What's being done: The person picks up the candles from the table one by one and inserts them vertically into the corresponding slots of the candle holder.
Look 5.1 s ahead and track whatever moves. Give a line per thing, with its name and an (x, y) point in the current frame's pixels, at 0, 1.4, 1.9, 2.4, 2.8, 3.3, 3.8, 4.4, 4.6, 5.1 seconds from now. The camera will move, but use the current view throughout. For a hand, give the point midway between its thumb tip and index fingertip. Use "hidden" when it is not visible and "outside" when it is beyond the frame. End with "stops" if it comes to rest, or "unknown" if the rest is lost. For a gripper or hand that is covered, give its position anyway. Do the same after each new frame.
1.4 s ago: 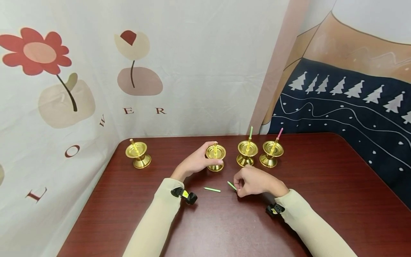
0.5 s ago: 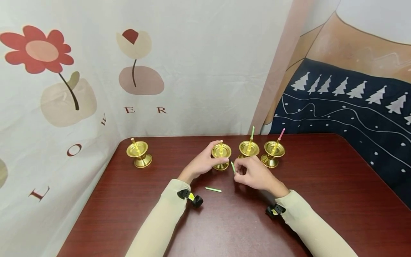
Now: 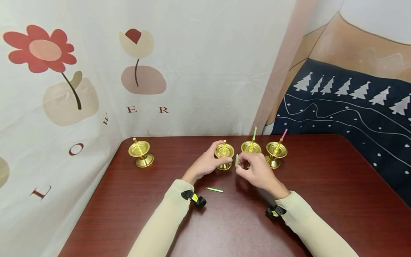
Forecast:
thin green candle: (237, 161) (228, 135) stops
right hand: (233, 168) (222, 140) (222, 140) (222, 140) (222, 140) (222, 140) (221, 140) (221, 134) stops

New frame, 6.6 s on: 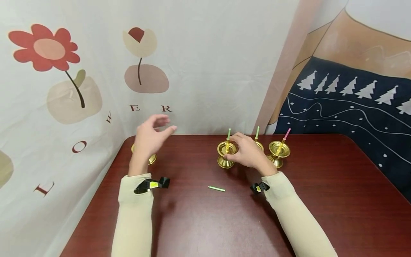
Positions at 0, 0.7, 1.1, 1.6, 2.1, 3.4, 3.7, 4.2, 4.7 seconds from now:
gold candle holder: (147, 156) (145, 152) (148, 152) (167, 151) (183, 152) (199, 155) (201, 156) stops
left hand: (166, 122) (134, 137) (143, 143) (165, 146) (182, 148) (198, 152) (200, 152) stops
right hand: (221, 148) (221, 149) (221, 149) (224, 145) (225, 161) (216, 191) stops

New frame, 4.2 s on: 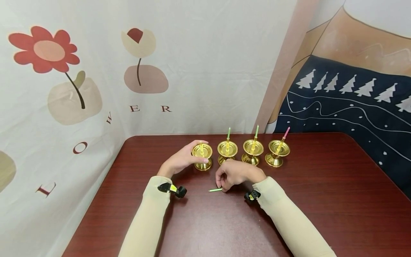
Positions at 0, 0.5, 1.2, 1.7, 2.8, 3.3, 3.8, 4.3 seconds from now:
thin green candle: (216, 190) (214, 186) (210, 165) (211, 153) (209, 140) (207, 141) (205, 143) (204, 139)
left hand: (202, 153) (202, 152) (202, 152) (203, 152) (205, 160) (206, 161) (206, 160) (205, 157)
right hand: (217, 190) (216, 187) (209, 172) (207, 160) (203, 144) (201, 146) (201, 147) (202, 143)

